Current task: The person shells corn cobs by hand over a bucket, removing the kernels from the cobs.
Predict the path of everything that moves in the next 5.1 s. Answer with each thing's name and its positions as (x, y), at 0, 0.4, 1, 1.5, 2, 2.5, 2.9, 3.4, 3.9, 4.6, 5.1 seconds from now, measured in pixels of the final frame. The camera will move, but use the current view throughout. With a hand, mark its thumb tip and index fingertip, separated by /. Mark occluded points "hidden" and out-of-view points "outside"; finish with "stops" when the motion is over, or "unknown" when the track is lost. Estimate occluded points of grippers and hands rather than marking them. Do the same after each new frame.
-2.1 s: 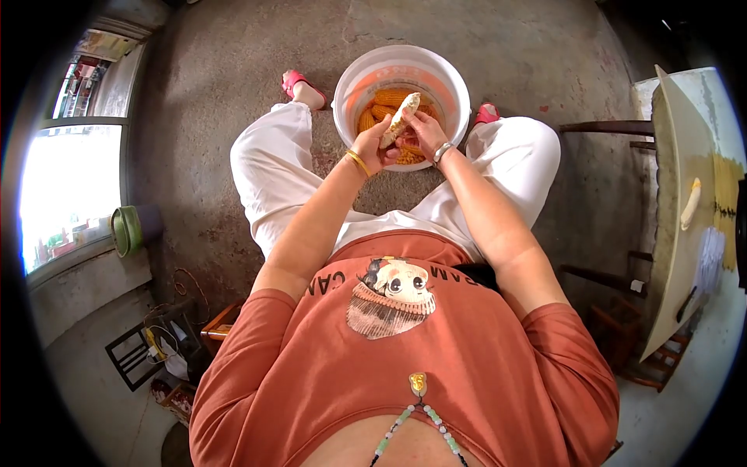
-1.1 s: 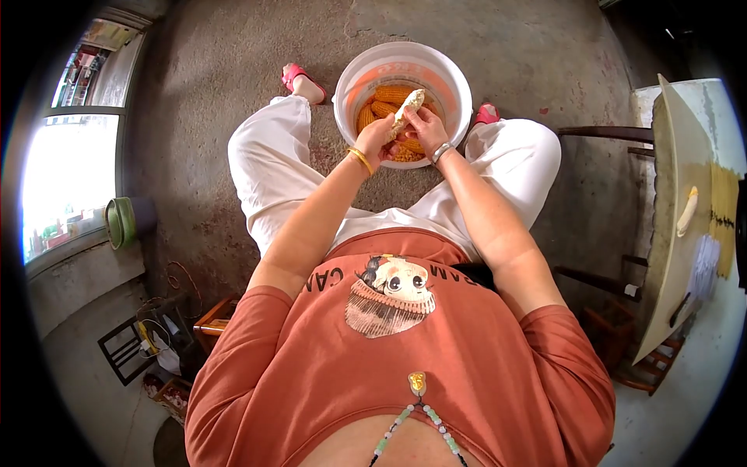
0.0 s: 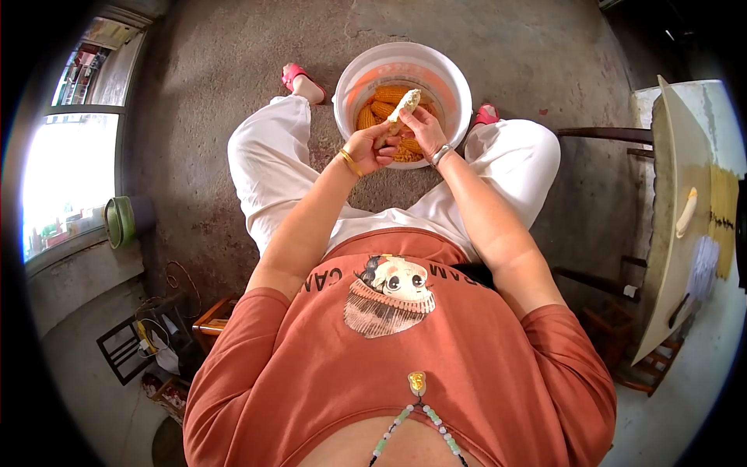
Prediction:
pale shelled corn cob: (399, 116) (400, 115) (401, 113) (407, 110) (424, 104) (678, 155) (691, 191) (688, 191) stops
left hand: (389, 122)/(399, 130) (390, 121)/(393, 132) (394, 120)/(399, 132) (397, 123)/(402, 135) (402, 119)/(408, 131) (391, 130)/(393, 131) (392, 134)/(393, 134) (394, 130)/(394, 134) (356, 111)/(361, 110) (370, 108)/(370, 108) (373, 110)/(373, 110)
right hand: (403, 109)/(398, 110) (415, 102)/(400, 109) (403, 108)/(395, 112) (401, 113)/(395, 112) (421, 98)/(426, 100) (674, 149)/(679, 155) (689, 189)/(693, 188) (676, 148)/(679, 148) (453, 103)/(450, 98) (408, 156)/(419, 150) (400, 145)/(407, 138)

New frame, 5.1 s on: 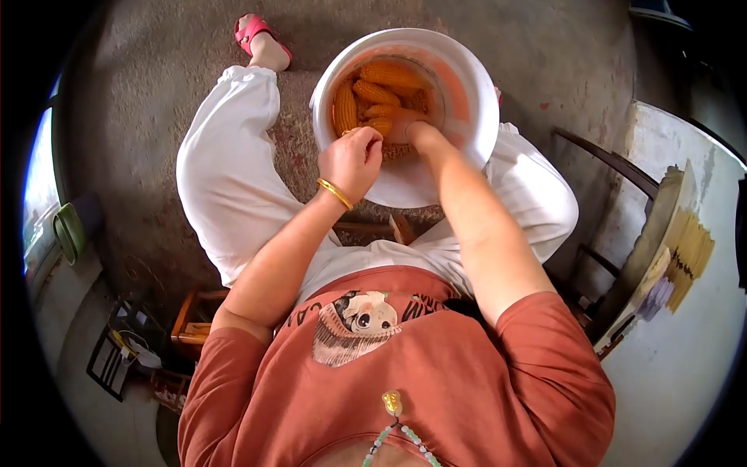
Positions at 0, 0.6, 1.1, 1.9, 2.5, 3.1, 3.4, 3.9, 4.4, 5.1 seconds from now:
partly shelled yellow corn cob: hidden hidden hidden hidden (375, 128) (422, 154) (437, 180) (429, 177) (422, 179) (417, 174)
left hand: (378, 143)/(377, 140) (378, 143)/(377, 139) (379, 140)/(378, 138) (381, 144)/(380, 140) (378, 144)/(379, 140) (402, 171)/(399, 141) (427, 196)/(417, 180) (427, 201)/(420, 199) (422, 203)/(416, 202) (410, 188)/(403, 186)
right hand: (389, 146)/(396, 132) (404, 96)/(412, 88) (401, 125)/(405, 122) (403, 126)/(403, 127) (385, 125)/(384, 129) (431, 166)/(430, 140) (463, 185)/(451, 166) (463, 152)/(445, 167) (446, 165)/(437, 151) (445, 164)/(430, 157)

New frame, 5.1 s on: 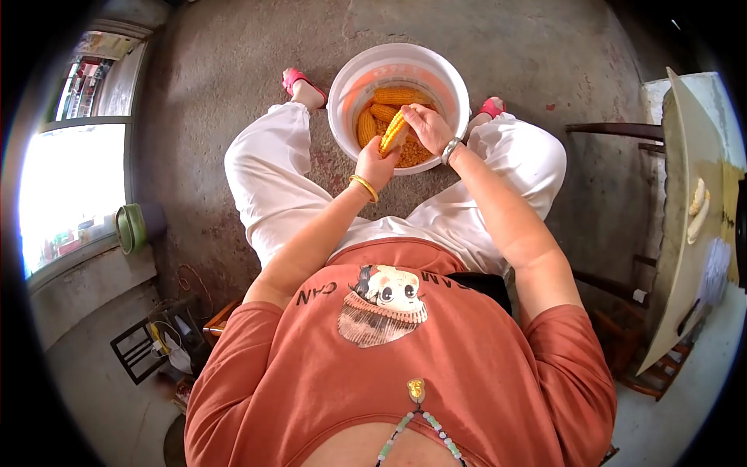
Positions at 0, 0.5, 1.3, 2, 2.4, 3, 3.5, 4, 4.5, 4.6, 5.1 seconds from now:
partly shelled yellow corn cob: (396, 132) (396, 128) (395, 126) (411, 128) (401, 122) (390, 116) (390, 118) (393, 121) (393, 130) (396, 131) (399, 133)
left hand: (396, 148)/(391, 149) (403, 144)/(399, 148) (400, 144)/(396, 147) (407, 144)/(394, 140) (395, 136)/(383, 132) (391, 133)/(380, 132) (389, 134)/(377, 135) (395, 136)/(387, 137) (393, 142)/(383, 140) (396, 143)/(387, 141) (398, 144)/(389, 142)
right hand: (404, 108)/(405, 119) (404, 105)/(404, 119) (405, 104)/(404, 114) (429, 109)/(431, 114) (423, 103)/(420, 109) (422, 101)/(417, 105) (415, 117)/(411, 117) (571, 96)/(553, 94) (475, 214)/(474, 214) (467, 222)/(465, 220) (464, 232)/(464, 229)

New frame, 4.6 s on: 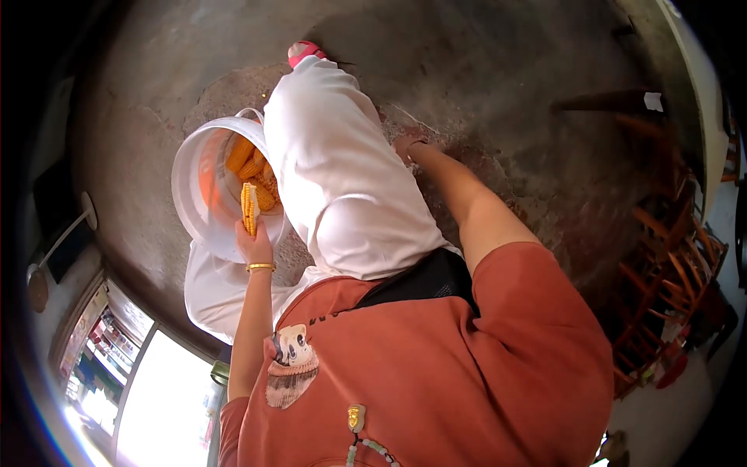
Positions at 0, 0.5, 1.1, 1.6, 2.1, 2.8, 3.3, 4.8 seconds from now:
partly shelled yellow corn cob: (250, 209) (252, 209) (256, 209) (257, 209) (256, 211) (258, 210) (257, 210) (233, 215)
right hand: (404, 166)/(403, 164) (414, 172)/(413, 167) (409, 169)/(409, 163) (378, 166)/(378, 157) (394, 167)/(390, 151) (397, 153)/(394, 147) (409, 151)/(414, 146) (225, 58)/(229, 53)

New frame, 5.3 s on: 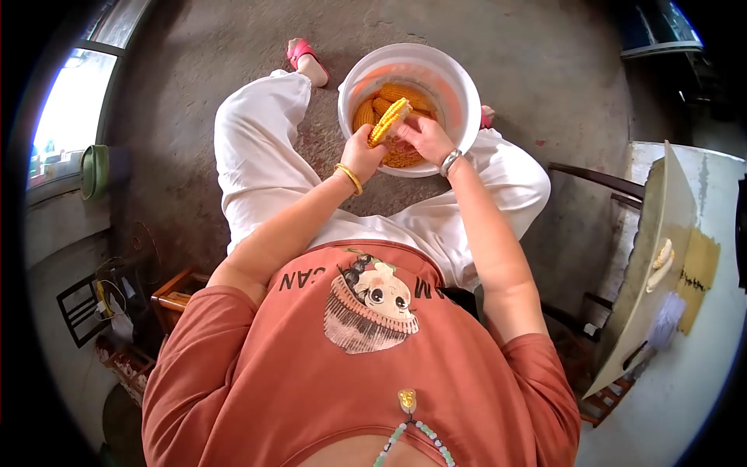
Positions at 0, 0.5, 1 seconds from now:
left hand: (387, 145)/(380, 140) (396, 150)/(392, 148) (402, 151)/(398, 148)
right hand: (398, 124)/(394, 126) (419, 111)/(418, 113) (419, 120)/(423, 115)

